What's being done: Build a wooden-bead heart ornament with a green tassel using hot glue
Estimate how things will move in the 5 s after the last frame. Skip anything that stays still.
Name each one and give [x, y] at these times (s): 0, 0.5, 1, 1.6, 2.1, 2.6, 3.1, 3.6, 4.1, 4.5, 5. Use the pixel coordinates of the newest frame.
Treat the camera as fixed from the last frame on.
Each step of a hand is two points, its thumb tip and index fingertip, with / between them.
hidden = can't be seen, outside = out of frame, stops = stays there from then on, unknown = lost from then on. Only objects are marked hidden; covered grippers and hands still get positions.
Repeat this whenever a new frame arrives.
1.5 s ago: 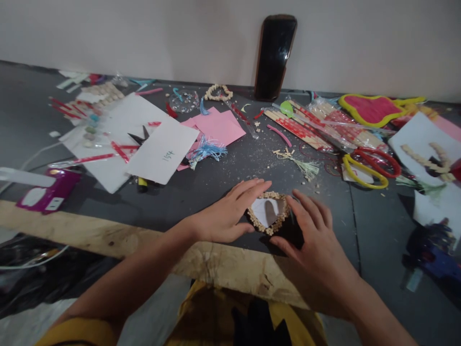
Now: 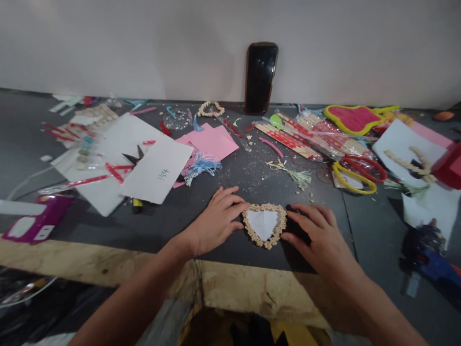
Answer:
pale green tassel: [297, 176] [297, 176] [297, 176] [297, 176] [299, 178] [296, 201] [293, 230] [288, 268] [278, 280] [267, 277] [265, 258]
left hand: [243, 221]/[250, 208] [264, 227]/[271, 207] [269, 226]/[273, 209] [241, 208]/[251, 187] [213, 221]/[197, 239] [246, 225]/[251, 200] [289, 262]/[296, 264] [288, 271]/[290, 282] [272, 277]/[270, 286] [258, 269]/[254, 277] [265, 242]/[263, 248]
right hand: [285, 231]/[285, 215] [287, 224]/[282, 204] [285, 225]/[280, 209] [300, 230]/[294, 217] [312, 183]/[313, 183] [299, 185]/[297, 183] [308, 271]/[299, 271] [322, 293]/[298, 279] [306, 305]/[293, 305] [285, 302]/[275, 296] [275, 274]/[274, 280]

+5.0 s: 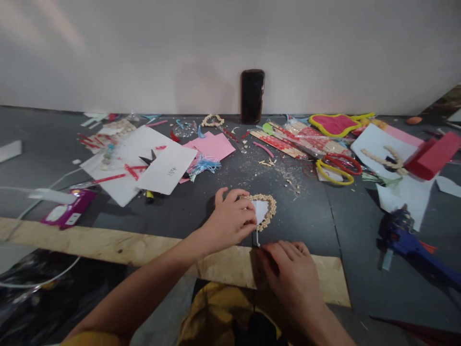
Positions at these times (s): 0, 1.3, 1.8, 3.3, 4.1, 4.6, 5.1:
pale green tassel: [258, 242] [256, 241] [260, 247] [255, 258] [255, 264] [253, 262] [250, 272]
left hand: [255, 222]/[254, 228] [254, 218]/[255, 225] [252, 227]/[252, 231] [241, 228]/[245, 236] [246, 237]/[250, 240] [251, 230]/[256, 233] [245, 247]/[247, 255]
right hand: [264, 249]/[264, 256] [263, 248]/[264, 256] [267, 252]/[264, 261] [292, 183]/[292, 186] [283, 233]/[278, 231] [282, 234]/[273, 230] [293, 228]/[287, 229]

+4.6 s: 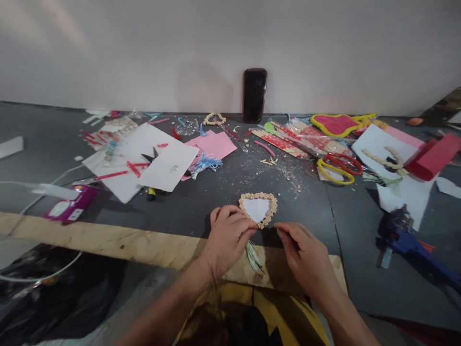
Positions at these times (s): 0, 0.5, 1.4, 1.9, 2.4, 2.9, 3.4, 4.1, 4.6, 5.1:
pale green tassel: [254, 259] [252, 268] [248, 246] [256, 253] [259, 262] [256, 247] [261, 238] [263, 241] [269, 240] [268, 238]
left hand: [253, 228]/[257, 231] [247, 243]/[248, 252] [238, 237]/[245, 235] [252, 242]/[255, 241] [246, 222]/[253, 221] [246, 219]/[253, 217] [245, 218]/[252, 216] [243, 222]/[269, 213] [249, 225]/[276, 221] [252, 227]/[272, 221]
right hand: [283, 231]/[274, 228] [294, 226]/[288, 226] [255, 264]/[246, 261] [268, 265]/[257, 267] [283, 245]/[278, 245] [258, 243]/[263, 247] [266, 238]/[267, 243] [273, 241]/[273, 250] [278, 243]/[277, 246] [273, 241]/[274, 247]

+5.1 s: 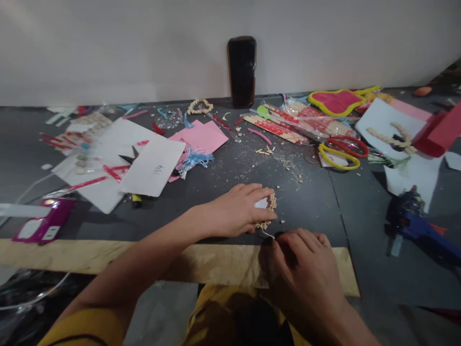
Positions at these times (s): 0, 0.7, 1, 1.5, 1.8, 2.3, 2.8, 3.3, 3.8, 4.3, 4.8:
pale green tassel: [272, 237] [284, 243] [289, 242] [287, 241] [286, 245] [274, 245] [277, 249] [307, 221] [301, 218] [296, 203] [311, 229]
left hand: [253, 227]/[274, 218] [281, 235]/[287, 232] [280, 239]/[282, 246] [273, 233]/[277, 243] [276, 239]/[276, 248] [260, 232]/[259, 236] [261, 234]/[266, 238] [296, 197]/[294, 203] [270, 238]/[278, 188] [241, 223]/[241, 185] [242, 183]/[246, 157]
right hand: [277, 241]/[278, 246] [290, 244]/[289, 249] [301, 247]/[298, 257] [312, 250]/[294, 241] [308, 253]/[292, 246] [287, 253]/[279, 253] [294, 262]/[283, 261] [315, 229]/[312, 228] [309, 228]/[309, 223] [296, 208]/[289, 193] [314, 167]/[304, 163]

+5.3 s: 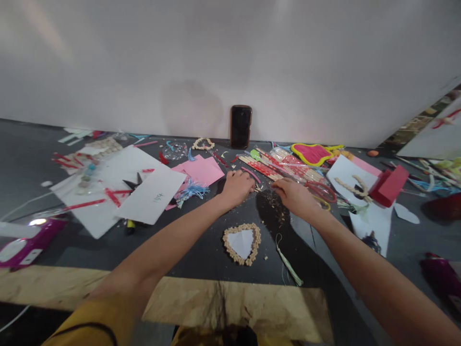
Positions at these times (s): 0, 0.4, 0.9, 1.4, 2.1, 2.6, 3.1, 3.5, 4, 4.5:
pale green tassel: [290, 267] [290, 267] [290, 267] [282, 257] [279, 250] [265, 236] [265, 236] [265, 236] hidden hidden
small wooden bead piece: [256, 187] [239, 188] [228, 210] [219, 218] [205, 257] [208, 256] [210, 244] [211, 246] [210, 243] [213, 243]
left hand: [253, 187]/[253, 190] [237, 190]/[242, 189] [229, 211]/[231, 208] [223, 220]/[221, 216] [210, 255]/[208, 256] [213, 256]/[212, 255] [216, 243]/[213, 243] [216, 245]/[213, 247] [216, 243]/[214, 243] [219, 241]/[216, 242]
right hand: [276, 189]/[272, 187] [259, 189]/[259, 182] [299, 227]/[293, 225] [289, 266]/[287, 265] [286, 254]/[281, 241] [266, 251]/[261, 245] [263, 242]/[260, 238] [263, 250]/[258, 245] [268, 234]/[263, 226] [265, 229]/[260, 224]

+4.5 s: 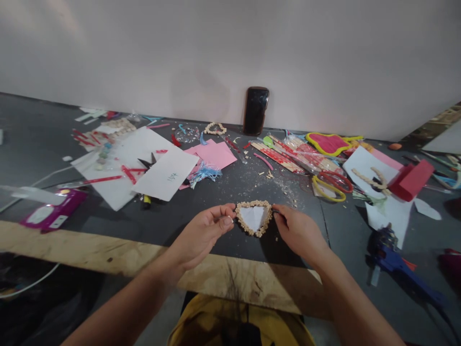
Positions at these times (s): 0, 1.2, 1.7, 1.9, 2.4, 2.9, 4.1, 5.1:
pale green tassel: hidden [284, 231] [264, 239] [257, 238] [253, 239] [256, 248] [261, 260] [261, 260]
small wooden bead piece: [230, 219] [251, 198] [236, 190] [237, 191] [238, 193] [241, 195] [247, 201] [256, 212]
left hand: [237, 218]/[233, 219] [256, 199]/[250, 199] [240, 189]/[236, 189] [240, 191]/[236, 190] [240, 193]/[238, 193] [245, 194]/[241, 195] [251, 201]/[249, 199] [259, 213]/[256, 208]
right hand: [278, 214]/[272, 210] [294, 230]/[291, 232] [273, 242]/[268, 246] [263, 240]/[259, 244] [257, 241]/[255, 249] [262, 240]/[258, 242] [285, 234]/[277, 230] [285, 217]/[283, 214]

